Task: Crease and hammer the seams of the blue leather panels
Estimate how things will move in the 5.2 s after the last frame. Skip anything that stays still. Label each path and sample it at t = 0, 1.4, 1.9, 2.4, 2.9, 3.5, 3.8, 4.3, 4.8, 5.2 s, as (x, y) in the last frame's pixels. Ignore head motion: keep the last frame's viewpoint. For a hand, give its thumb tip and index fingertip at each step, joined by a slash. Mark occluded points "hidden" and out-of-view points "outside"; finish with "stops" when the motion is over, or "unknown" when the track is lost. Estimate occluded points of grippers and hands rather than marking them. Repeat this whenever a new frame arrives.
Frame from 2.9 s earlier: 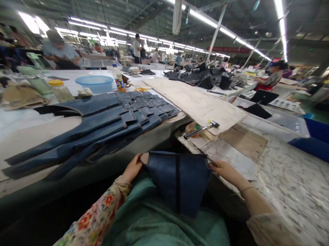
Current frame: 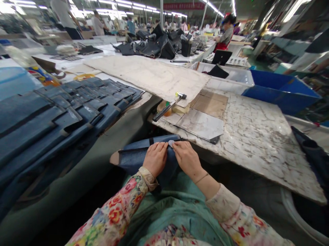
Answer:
blue leather panel with black seam: (147, 157) (154, 165) (153, 163) (153, 161) (154, 164) (149, 165) (150, 164) (153, 164) (157, 164) (169, 157)
flat gray creasing tool: (172, 143) (156, 149) (154, 149) (153, 146) (165, 147) (140, 151) (130, 152) (121, 154) (159, 150) (165, 152)
left hand: (167, 151)/(170, 145) (151, 155)/(152, 151) (151, 157)/(153, 150) (153, 156)/(153, 151) (144, 159)/(146, 151) (137, 161)/(139, 152) (127, 163)/(129, 154) (121, 164)/(120, 153) (126, 158)/(129, 155) (167, 114)/(164, 110)
right hand: (175, 150)/(169, 146) (160, 151)/(156, 150) (158, 152)/(154, 149) (157, 149)/(152, 145) (169, 152)/(163, 148) (143, 154)/(139, 153) (134, 156)/(129, 155) (124, 158)/(119, 158) (165, 156)/(158, 152) (171, 159)/(164, 154)

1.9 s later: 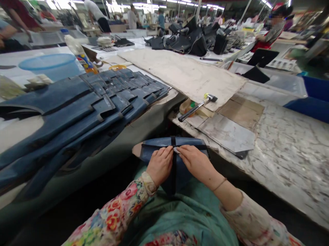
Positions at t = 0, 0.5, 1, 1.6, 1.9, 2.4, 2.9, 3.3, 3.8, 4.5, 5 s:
blue leather panel with black seam: (174, 164) (174, 162) (174, 165) (170, 166) (171, 165) (174, 165) (179, 166) (193, 163) (176, 165) (176, 163) (178, 165)
small mallet with metal shaft: (198, 107) (198, 107) (198, 107) (198, 107) (198, 107) (198, 107) (198, 107) (201, 105) (167, 137) (156, 153) (159, 159)
flat gray creasing tool: (177, 150) (176, 146) (188, 151) (163, 148) (152, 148) (144, 147) (182, 153) (188, 157) (183, 158) (184, 160) (185, 162)
left hand: (172, 158)/(174, 151) (174, 157)/(175, 152) (165, 158)/(168, 150) (158, 158)/(161, 149) (148, 157)/(150, 149) (143, 157)/(143, 146) (149, 153)/(151, 150) (194, 116)/(192, 110) (159, 155)/(156, 159) (143, 182)/(145, 179) (146, 181)/(146, 184)
right hand: (181, 154)/(176, 150) (180, 151)/(175, 146) (193, 157)/(186, 151) (166, 153)/(161, 151) (156, 153)/(151, 150) (147, 153)/(142, 151) (188, 161)/(181, 155) (194, 165)/(187, 158) (188, 168)/(181, 160) (190, 172)/(182, 163) (191, 171)/(183, 163)

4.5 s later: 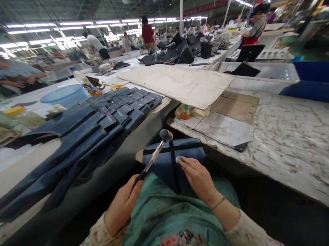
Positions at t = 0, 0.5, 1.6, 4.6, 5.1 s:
small mallet with metal shaft: (154, 156) (158, 161) (144, 160) hidden (176, 104)
left hand: (143, 182)/(146, 180) (146, 181)/(147, 185) (136, 184)/(139, 189) (82, 179)/(98, 163) (129, 158)/(135, 151)

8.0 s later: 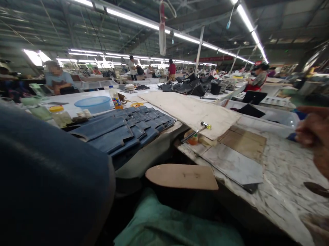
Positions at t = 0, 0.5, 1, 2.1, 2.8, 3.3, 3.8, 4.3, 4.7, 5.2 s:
blue leather panel with black seam: hidden hidden (172, 173) (160, 147) (184, 174) (188, 183) (190, 187) (187, 188) (186, 188) (179, 176)
flat gray creasing tool: hidden hidden (230, 173) (205, 124) (214, 155) (230, 182) (207, 168) (214, 188) (213, 173) (214, 182)

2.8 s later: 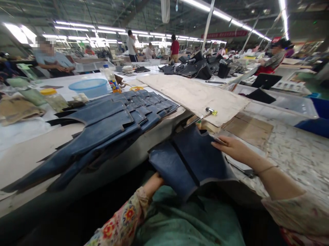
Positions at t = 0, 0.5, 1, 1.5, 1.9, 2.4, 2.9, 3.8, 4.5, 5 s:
blue leather panel with black seam: (188, 161) (189, 169) (190, 173) (185, 175) (185, 174) (177, 163) (177, 164) (177, 164) (182, 163) (179, 164)
flat gray creasing tool: (220, 141) (233, 167) (211, 154) (216, 173) (216, 159) (217, 167) (219, 171) (217, 160) (308, 125) (229, 146)
right hand: (213, 145)/(214, 146) (228, 167)/(225, 167) (210, 156)/(207, 153) (214, 174)/(211, 167) (212, 160)/(211, 161) (212, 168)/(213, 171) (213, 170)/(215, 175) (215, 161)/(211, 157) (302, 135)/(291, 119) (231, 153)/(227, 147)

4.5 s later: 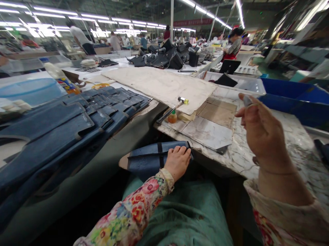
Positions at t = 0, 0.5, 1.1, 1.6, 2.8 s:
blue leather panel with black seam: (157, 159) (154, 161) (152, 161) (153, 164) (154, 165)
flat gray creasing tool: (248, 102) (199, 132) (182, 151) (160, 155) (158, 157)
left hand: (190, 157)/(191, 150) (186, 158)/(188, 151) (175, 160)/(177, 153) (154, 164)/(158, 155) (152, 166)/(156, 159)
right hand: (243, 112)/(237, 98) (200, 139)/(198, 133) (186, 156)/(181, 151) (165, 160)/(159, 156) (161, 160)/(157, 158)

